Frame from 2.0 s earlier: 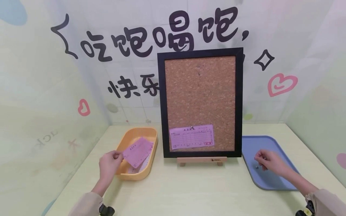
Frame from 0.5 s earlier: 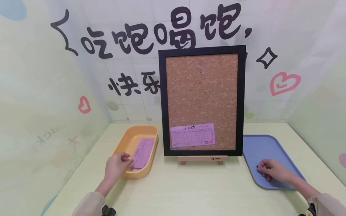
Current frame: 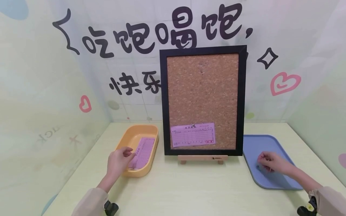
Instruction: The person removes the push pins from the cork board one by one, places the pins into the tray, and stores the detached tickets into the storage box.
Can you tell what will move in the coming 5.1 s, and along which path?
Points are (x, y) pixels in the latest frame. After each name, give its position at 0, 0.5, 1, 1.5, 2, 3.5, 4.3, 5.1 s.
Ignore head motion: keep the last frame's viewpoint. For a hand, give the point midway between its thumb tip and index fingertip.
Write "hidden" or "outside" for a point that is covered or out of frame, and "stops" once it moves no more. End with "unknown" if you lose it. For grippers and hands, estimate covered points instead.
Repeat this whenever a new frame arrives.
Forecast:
left hand: (129, 152) (154, 133) (162, 129) (165, 131) stops
right hand: (253, 161) (240, 146) (225, 137) (208, 132) (194, 128) (190, 126) stops

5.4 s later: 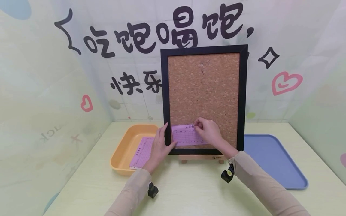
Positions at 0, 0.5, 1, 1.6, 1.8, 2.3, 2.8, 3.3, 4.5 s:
small dark push pin: (194, 125) (194, 124) (194, 124) (197, 126) (199, 126) (203, 130) hidden hidden hidden
right hand: (190, 126) (190, 125) (190, 125) (193, 127) (194, 129) (198, 133) stops

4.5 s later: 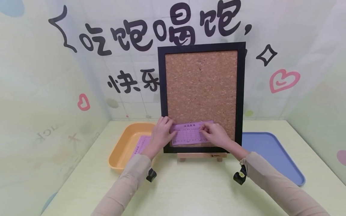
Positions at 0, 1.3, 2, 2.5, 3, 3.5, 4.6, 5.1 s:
pink paper ticket: (192, 133) (191, 134) (167, 132) (150, 134) (135, 134) (137, 142) (140, 150) (141, 149)
small dark push pin: hidden hidden (224, 135) (242, 134) (255, 139) (256, 147) (255, 152) (255, 156)
left hand: (171, 127) (169, 128) (144, 128) (125, 135) (111, 140) (118, 147) (125, 158) (126, 157)
right hand: (196, 132) (197, 132) (220, 137) (238, 136) (250, 139) (250, 147) (250, 152) (250, 155)

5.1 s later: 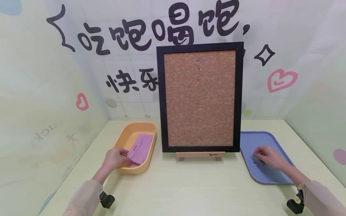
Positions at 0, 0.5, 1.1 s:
left hand: (125, 156) (123, 157) (125, 148)

